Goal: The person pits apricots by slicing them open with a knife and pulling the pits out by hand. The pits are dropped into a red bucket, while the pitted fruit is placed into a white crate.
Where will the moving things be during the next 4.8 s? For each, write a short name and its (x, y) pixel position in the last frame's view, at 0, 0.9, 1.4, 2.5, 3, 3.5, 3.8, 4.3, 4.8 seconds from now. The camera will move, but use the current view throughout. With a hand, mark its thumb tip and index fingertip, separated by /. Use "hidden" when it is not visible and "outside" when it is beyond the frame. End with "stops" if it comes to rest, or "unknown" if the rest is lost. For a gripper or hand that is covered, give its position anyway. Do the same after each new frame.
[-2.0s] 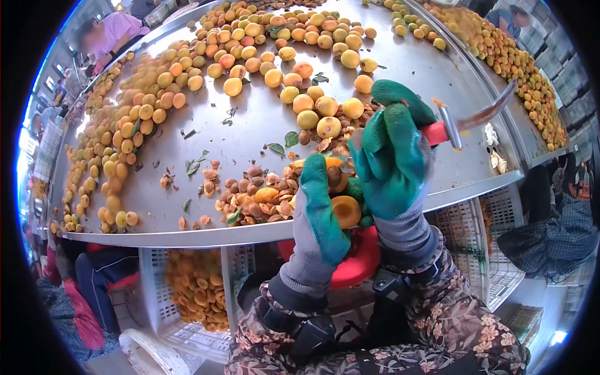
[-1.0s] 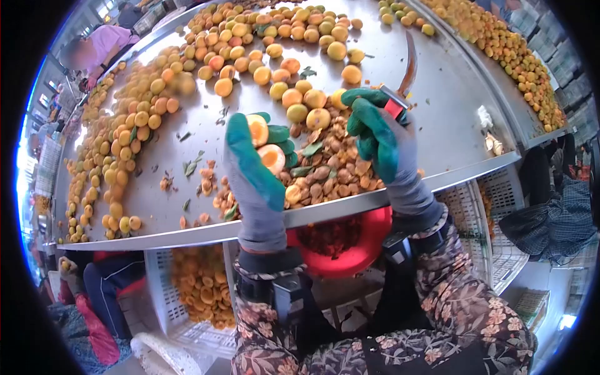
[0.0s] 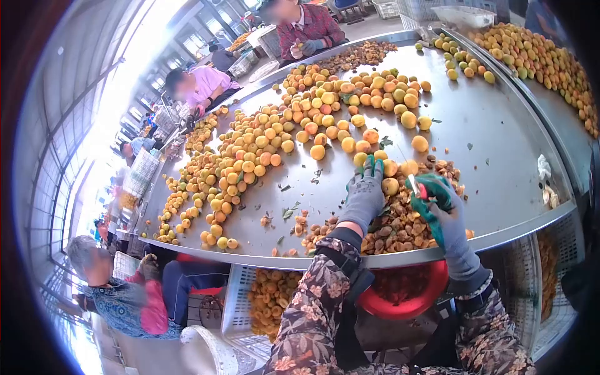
red-handled curved knife: (413, 183) (381, 219) (372, 230) (374, 236) (409, 203) (380, 238) (381, 235) (381, 244) (378, 237)
yellow-green apricot: (361, 160) (349, 233) (346, 228) (357, 242) (357, 236) (356, 238) (353, 236) (344, 237) (345, 227)
left hand: (377, 192)/(376, 162) (345, 233)/(356, 209) (352, 241)/(341, 201) (369, 247)/(360, 226) (365, 248)/(367, 221) (362, 250)/(366, 221) (362, 245)/(361, 218) (351, 248)/(355, 223) (354, 239)/(348, 210)
right hand: (419, 201)/(420, 183) (386, 238)/(380, 225) (365, 245)/(365, 217) (361, 249)/(362, 228) (396, 223)/(396, 213) (376, 250)/(374, 237) (382, 247)/(379, 229) (391, 248)/(386, 232) (392, 244)/(387, 224)

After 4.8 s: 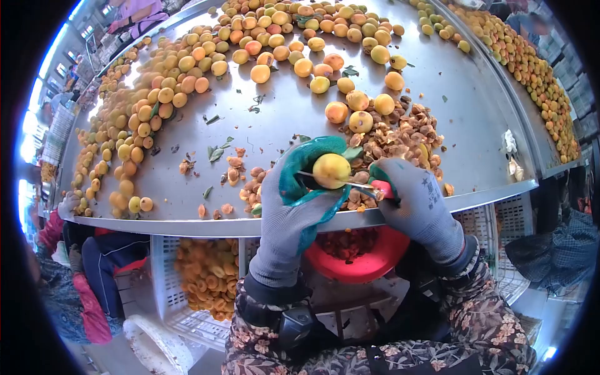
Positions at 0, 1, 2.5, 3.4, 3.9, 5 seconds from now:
red-handled curved knife: (364, 187) (364, 192) (374, 176) (366, 160) (434, 133) (418, 200)
yellow-green apricot: (331, 171) (323, 181) (362, 165) (348, 143) (403, 163) (364, 162)
left hand: (346, 190)/(333, 144) (329, 197)/(328, 159) (375, 181)/(362, 143) (326, 140)/(359, 133) (411, 177)/(401, 134) (383, 185)/(373, 157)
right hand: (383, 196)/(379, 170) (385, 197)/(376, 172) (396, 190)/(396, 171) (383, 176)/(388, 157) (410, 142)/(398, 142) (402, 196)/(416, 166)

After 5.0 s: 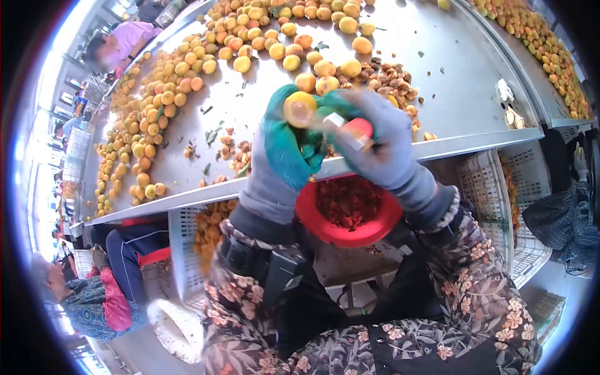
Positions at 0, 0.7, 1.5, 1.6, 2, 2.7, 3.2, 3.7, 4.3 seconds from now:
red-handled curved knife: (345, 131) (413, 33) (385, 45) (386, 33) (403, 43) (395, 41) (429, 54) (421, 55) (432, 60)
yellow-green apricot: (300, 110) (303, 126) (330, 135) (333, 132) (342, 122) (324, 123) (347, 114) (354, 119) (188, 170)
left hand: (319, 127)/(311, 105) (284, 102)/(315, 100) (314, 114)/(331, 114) (326, 112)/(338, 112) (345, 124)/(342, 107) (325, 108)/(324, 94) (360, 120)/(356, 99) (359, 127)/(353, 111) (187, 160)/(197, 159)
right hand: (328, 130)/(332, 99) (365, 39)/(332, 34) (329, 80)/(324, 48) (323, 87)/(323, 49) (364, 46)/(339, 57) (340, 69)/(341, 35) (402, 44)/(373, 51) (392, 49)/(366, 56) (396, 63)/(385, 70)

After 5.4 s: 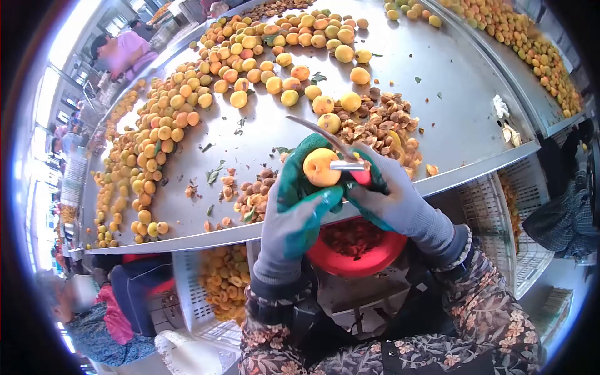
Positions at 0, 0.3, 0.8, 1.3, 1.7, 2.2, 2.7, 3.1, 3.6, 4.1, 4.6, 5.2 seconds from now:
red-handled curved knife: (349, 157) (326, 169) (318, 179) (322, 176) (298, 166) (353, 177) (353, 188) (343, 191) (333, 185) (341, 196) (332, 179) (319, 166)
orange apricot: (322, 168) (298, 179) (292, 189) (295, 188) (286, 171) (294, 191) (299, 193) (289, 193) (286, 187) (298, 194) (298, 172) (278, 156)
left hand: (332, 190)/(319, 143) (312, 196)/(295, 157) (304, 207)/(300, 164) (311, 206)/(292, 165) (295, 182)/(279, 157) (294, 217)/(297, 162) (303, 215)/(308, 169) (293, 210)/(299, 170) (301, 198)/(282, 161) (298, 207)/(306, 155) (320, 188)/(293, 145) (253, 159)/(299, 144)
right hand: (348, 197)/(347, 145) (328, 195)/(316, 170) (320, 198)/(313, 182) (322, 199)/(314, 182) (313, 174)/(314, 153) (358, 183)/(346, 158) (360, 190)/(349, 169) (357, 188)/(343, 172) (354, 178)/(350, 170) (340, 200)/(332, 179) (349, 179)/(344, 165) (336, 172)/(334, 160)

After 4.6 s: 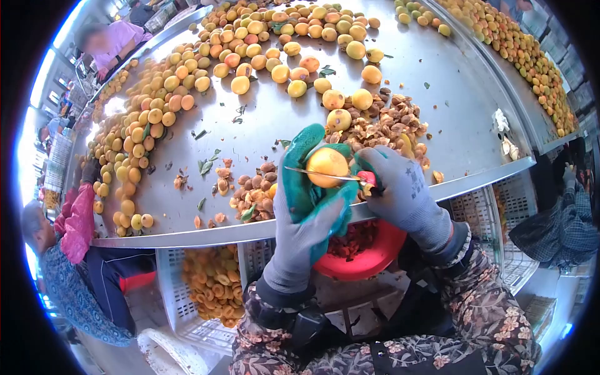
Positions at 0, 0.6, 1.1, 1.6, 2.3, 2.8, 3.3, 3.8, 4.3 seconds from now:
red-handled curved knife: (350, 178) (336, 162) (397, 130) hidden hidden hidden hidden hidden hidden
orange apricot: (327, 168) (300, 148) (352, 159) (292, 242) (209, 347) outside outside outside outside
left hand: (351, 188)/(320, 137) (271, 149)/(323, 137) (355, 162)/(339, 138) (331, 181)/(305, 162) (182, 338)/(198, 344) outside (186, 361)/(186, 362) outside outside
right hand: (367, 179)/(365, 165) (353, 171)/(353, 158) (372, 136)/(361, 129) (382, 130)/(384, 114) (210, 359)/(192, 344) outside outside unknown

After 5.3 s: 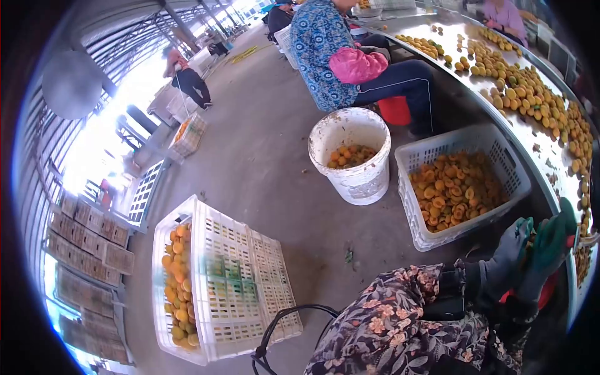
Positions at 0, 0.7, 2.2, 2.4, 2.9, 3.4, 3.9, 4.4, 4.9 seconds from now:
red-handled curved knife: (576, 241) (577, 233) hidden hidden hidden (589, 246) (584, 249) (580, 245) (582, 257)
blemished yellow apricot: hidden hidden hidden hidden (589, 215) (584, 230) (584, 233) (585, 231) (585, 216)
left hand: (528, 227)/(532, 227) (539, 236)/(540, 250) unknown
right hand: (558, 221)/(562, 206) (575, 223)/(573, 205) unknown

